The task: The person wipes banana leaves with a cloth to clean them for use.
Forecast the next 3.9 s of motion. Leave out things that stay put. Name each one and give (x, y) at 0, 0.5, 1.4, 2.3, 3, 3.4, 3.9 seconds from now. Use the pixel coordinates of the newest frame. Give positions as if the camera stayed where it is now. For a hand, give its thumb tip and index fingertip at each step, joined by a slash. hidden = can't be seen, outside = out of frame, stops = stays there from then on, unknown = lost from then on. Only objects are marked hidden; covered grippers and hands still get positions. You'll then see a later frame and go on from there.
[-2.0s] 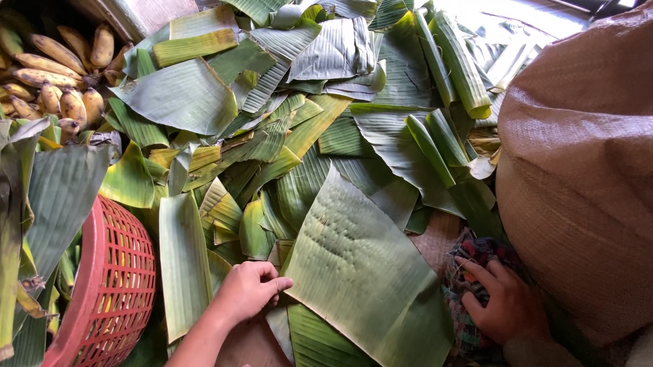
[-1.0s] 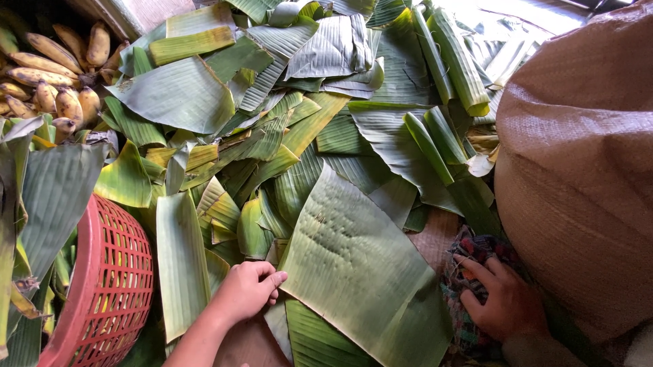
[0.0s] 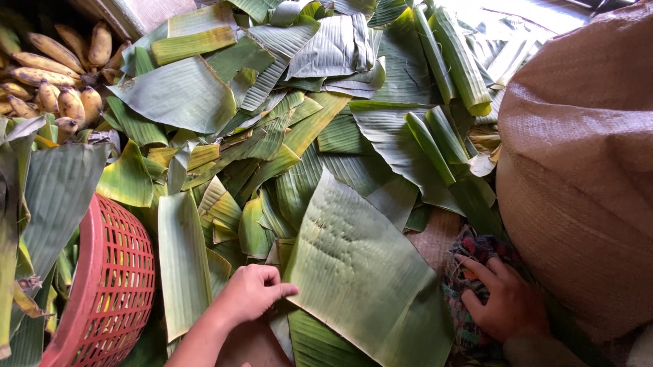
left hand: (292, 288)/(273, 302) (279, 270)/(279, 292) (281, 277)/(276, 299) stops

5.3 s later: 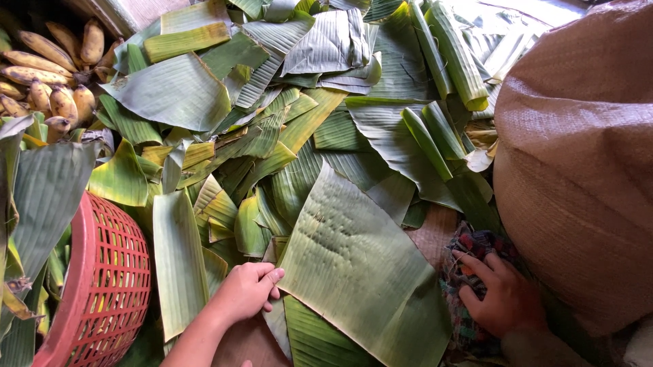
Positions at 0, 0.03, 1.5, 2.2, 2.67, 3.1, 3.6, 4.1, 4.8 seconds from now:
left hand: (278, 275)/(278, 294) (278, 275)/(278, 294) (290, 285)/(272, 300) (280, 276)/(274, 299) stops

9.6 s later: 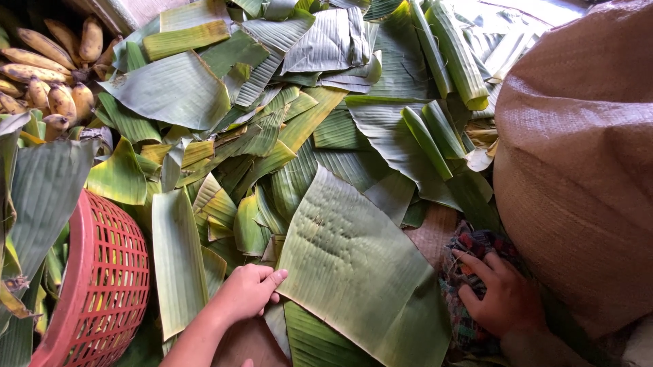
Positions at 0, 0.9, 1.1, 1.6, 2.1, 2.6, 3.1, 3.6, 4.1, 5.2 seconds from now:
left hand: (281, 275)/(271, 300) (280, 274)/(272, 299) (281, 274)/(273, 299) (281, 275)/(274, 299) (282, 276)/(274, 300) (282, 276)/(273, 300) (282, 277)/(274, 300) (282, 276)/(273, 300) (282, 277)/(273, 301) (291, 265)/(283, 300)

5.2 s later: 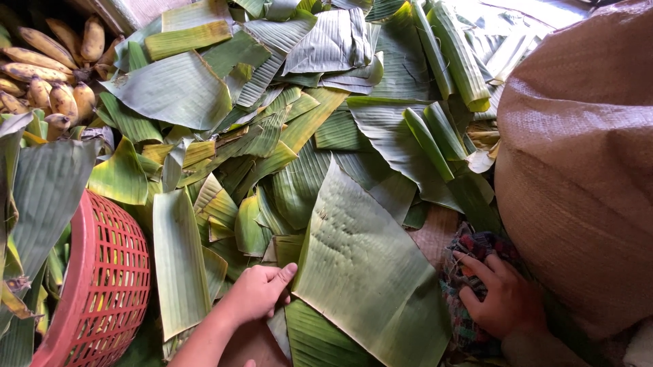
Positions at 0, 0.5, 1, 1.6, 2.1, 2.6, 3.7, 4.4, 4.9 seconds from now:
left hand: (292, 266)/(283, 301) (296, 282)/(279, 303) (290, 277)/(277, 302) stops

